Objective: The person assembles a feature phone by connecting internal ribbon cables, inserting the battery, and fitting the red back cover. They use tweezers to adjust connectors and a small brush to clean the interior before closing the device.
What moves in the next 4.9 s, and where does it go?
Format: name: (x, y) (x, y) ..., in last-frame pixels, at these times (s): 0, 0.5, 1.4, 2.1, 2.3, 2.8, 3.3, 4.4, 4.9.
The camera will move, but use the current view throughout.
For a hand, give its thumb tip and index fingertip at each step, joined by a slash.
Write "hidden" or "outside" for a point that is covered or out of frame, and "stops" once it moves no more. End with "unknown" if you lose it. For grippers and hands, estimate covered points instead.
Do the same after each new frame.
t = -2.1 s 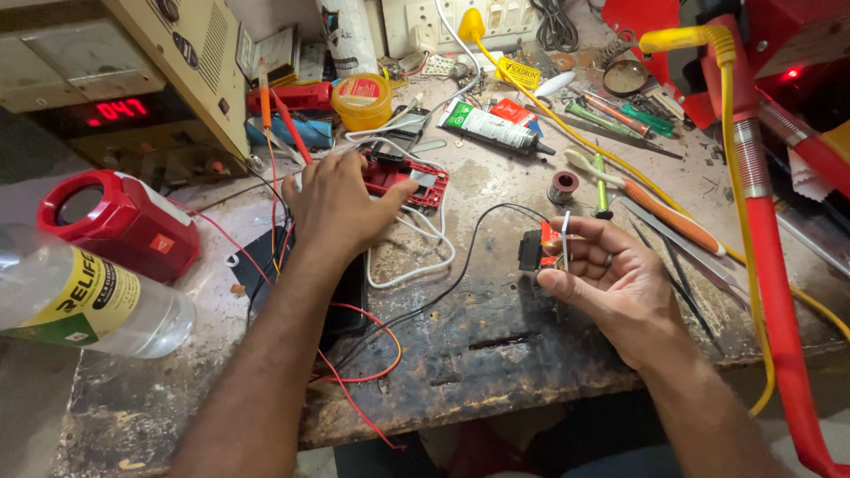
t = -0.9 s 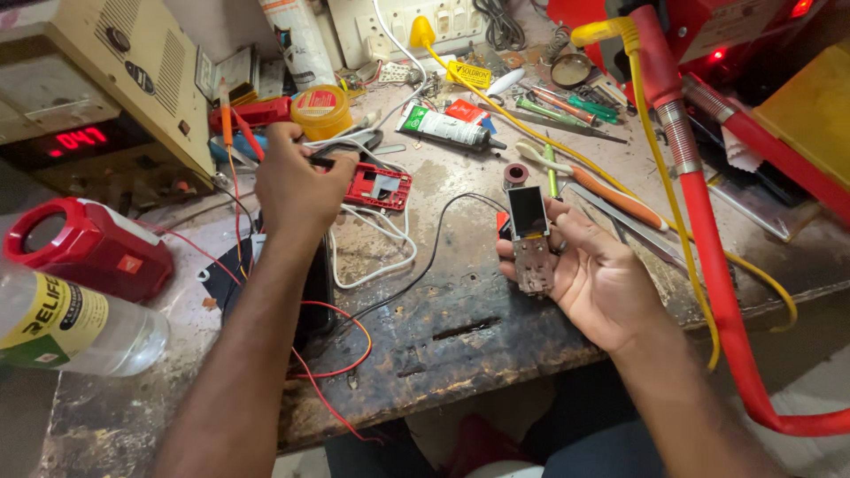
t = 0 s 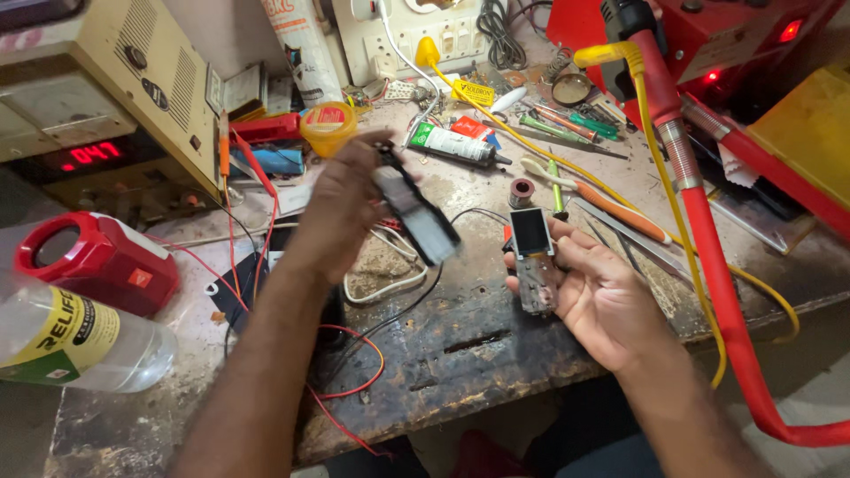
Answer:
phone circuit board with screen: (534, 260) (537, 258) (493, 241) (478, 240) (480, 241) (486, 251) (490, 260) (483, 265) (481, 266)
black phone front housing: (414, 206) (456, 272) (425, 226) stops
pale pink cloth: (737, 165) (737, 165) (737, 165) (739, 166) (721, 154) (536, 215) (535, 203) (477, 267) (501, 237)
left hand: (366, 144)/(389, 135) (470, 205)/(463, 223) (463, 199)/(509, 215) (438, 191)/(502, 225) (436, 189)/(517, 233) (444, 195)/(519, 227) (452, 201)/(526, 232) (456, 202)/(521, 255) (446, 199)/(520, 233)
right hand: (565, 240)/(531, 223) (586, 232)/(542, 222) (575, 243)/(559, 220) (757, 171)/(734, 166) (733, 148)/(741, 156) (540, 218)/(543, 202) (539, 200)/(534, 185) (511, 271)/(486, 253) (519, 231)/(504, 220)

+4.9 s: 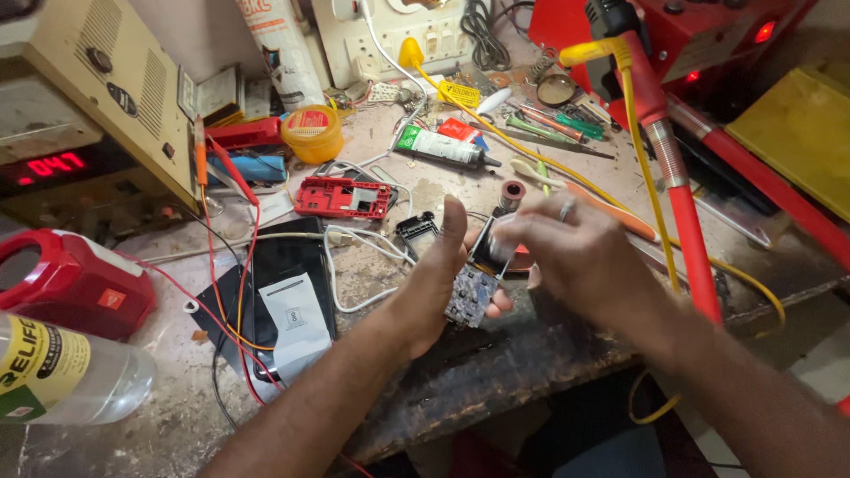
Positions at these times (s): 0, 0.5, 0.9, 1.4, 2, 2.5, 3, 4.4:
phone circuit board with screen: (481, 274) (485, 270) (479, 278) (476, 256) (456, 222) (472, 225) (481, 240) (500, 222)
pale pink cloth: (502, 243) (546, 226) (495, 253) (745, 188) (727, 186) stops
left hand: (445, 206)/(517, 237) (445, 204)/(521, 242) (448, 204)/(522, 247) (425, 191)/(507, 215) (405, 184)/(476, 191) (415, 178)/(460, 194) (434, 190)/(463, 211) (471, 214)/(503, 195)
right hand: (519, 236)/(504, 226) (533, 212)/(518, 193) (522, 259)/(489, 245) (753, 179)/(739, 149) (494, 216)/(491, 205) (511, 195)/(488, 216) (505, 209)/(466, 216) (540, 236)/(553, 172)

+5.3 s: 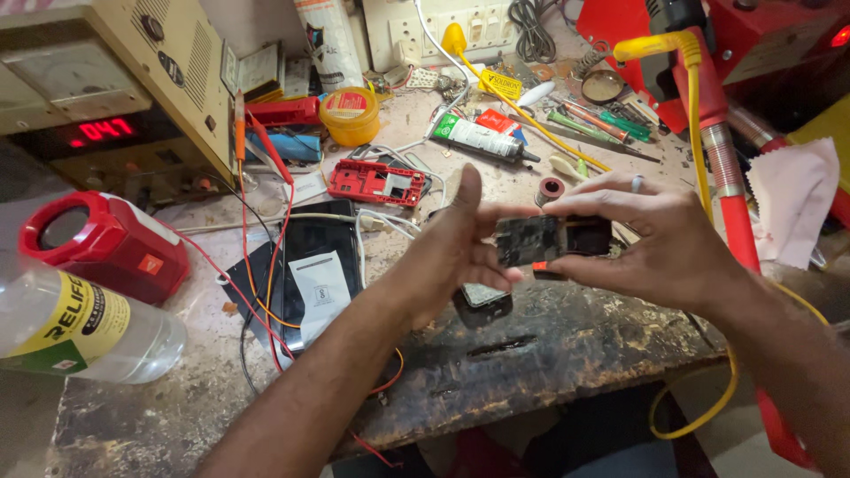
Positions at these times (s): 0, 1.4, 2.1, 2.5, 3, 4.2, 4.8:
phone circuit board with screen: (552, 239) (569, 240) (567, 237) (597, 232) (708, 182) (546, 238) (549, 241)
black phone front housing: (479, 288) (479, 288) (479, 288) (479, 288) (502, 248) (534, 234) (543, 237)
left hand: (467, 173)/(530, 219) (516, 223)/(515, 233) (513, 217)/(509, 231) (509, 190)/(497, 230) (519, 307)/(463, 256) (501, 257)/(505, 202) (489, 240)/(515, 202)
right hand: (560, 273)/(546, 210) (567, 264)/(575, 209) (565, 258)/(576, 204) (588, 260)/(594, 209) (748, 216)/(649, 212) (549, 266)/(555, 215) (551, 269)/(552, 217)

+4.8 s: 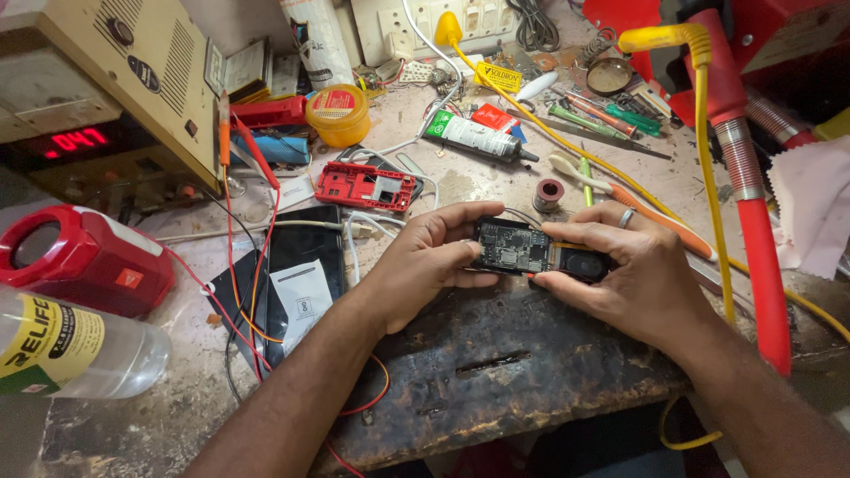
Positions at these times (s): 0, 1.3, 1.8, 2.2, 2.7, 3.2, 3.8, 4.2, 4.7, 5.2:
phone circuit board with screen: (542, 252) (539, 263) (547, 261) (547, 261) (550, 261) (546, 263) (536, 267) (536, 265) (529, 268) (520, 265)
black phone front housing: (534, 250) (533, 260) (541, 259) (540, 260) (545, 259) (540, 260) (530, 265) (529, 263) (523, 266) (529, 250)
left hand: (477, 251)/(506, 209) (484, 241)/(506, 225) (484, 239)/(510, 220) (488, 245)/(512, 222) (498, 263)/(515, 222) (517, 270)/(516, 230) (514, 261)/(516, 226) (521, 268)/(522, 234) (518, 271)/(521, 238) (518, 267)/(531, 237)
right hand: (543, 283)/(544, 228) (544, 293)/(542, 237) (550, 286)/(555, 230) (548, 289)/(548, 233) (553, 288)/(554, 232) (548, 292)/(549, 237) (540, 299)/(538, 237) (537, 299)/(546, 230) (557, 297)/(548, 230) (566, 271)/(568, 220)

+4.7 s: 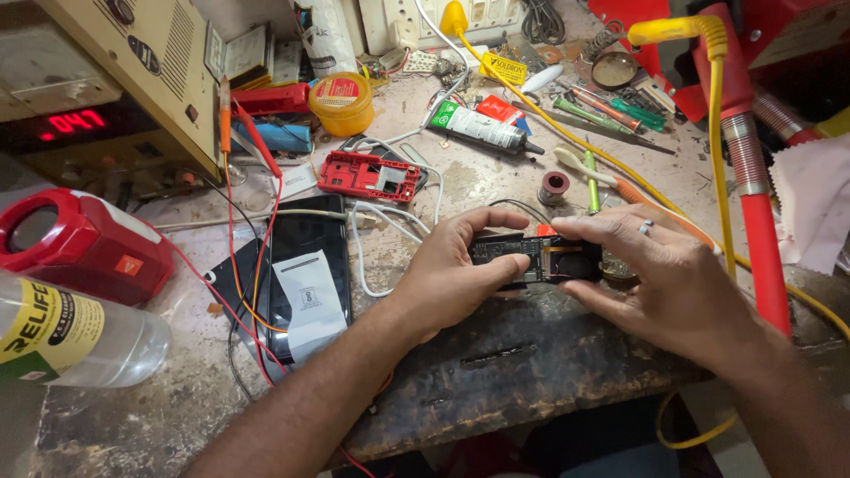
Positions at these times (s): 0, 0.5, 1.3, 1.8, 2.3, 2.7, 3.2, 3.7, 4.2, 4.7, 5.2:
phone circuit board with screen: (538, 259) (528, 257) (530, 257) (523, 255) (555, 280) (526, 248) (519, 246) (514, 250) (513, 240) (513, 237) (497, 225)
black phone front housing: (534, 256) (538, 241) (551, 242) (545, 246) (566, 256) (520, 220) (511, 225) (509, 225) (511, 229) (513, 233) (496, 217)
left hand: (526, 263)/(529, 229) (527, 258)/(540, 228) (533, 259)/(543, 224) (530, 251)/(536, 233) (547, 295)/(551, 260) (527, 254)/(521, 216) (533, 258)/(525, 210) (530, 254)/(521, 208) (530, 256)/(520, 210) (533, 256)/(526, 214) (512, 224)/(506, 204)
right hand: (566, 288)/(559, 221) (577, 262)/(580, 211) (571, 252)/(568, 230) (568, 252)/(565, 227) (584, 239)/(587, 205) (564, 258)/(559, 214) (577, 252)/(571, 210) (542, 281)/(550, 197) (553, 216)/(544, 194) (549, 194)/(537, 198) (532, 231)/(525, 198)

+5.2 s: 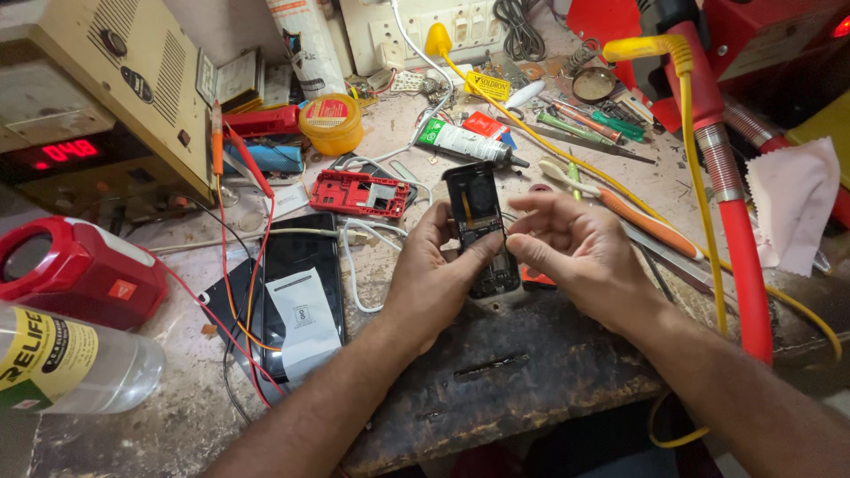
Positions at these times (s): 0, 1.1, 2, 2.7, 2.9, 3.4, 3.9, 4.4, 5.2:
phone circuit board with screen: (483, 239) (506, 237) (504, 234) (493, 238) (492, 235) (490, 234) (486, 235) (478, 238) (492, 245)
black phone front housing: (482, 231) (504, 229) (502, 228) (489, 231) (488, 229) (487, 228) (484, 229) (475, 235) (488, 242)
black tweezers: (659, 279) (659, 279) (659, 279) (659, 279) (659, 279) (659, 279) (659, 279) (658, 279) (632, 248)
left hand: (498, 237)/(492, 218) (513, 259)/(507, 217) (509, 254)/(503, 211) (505, 242)/(492, 206) (503, 240)/(490, 202) (503, 241)/(495, 217) (502, 241)/(494, 222) (491, 237)/(484, 217) (506, 252)/(504, 230)
right hand: (518, 244)/(510, 212) (529, 242)/(516, 231) (529, 243)/(515, 223) (523, 247)/(514, 229) (520, 245)/(514, 221) (518, 246)/(515, 221) (519, 242)/(518, 229) (646, 298)/(667, 283) (645, 259)/(621, 217)

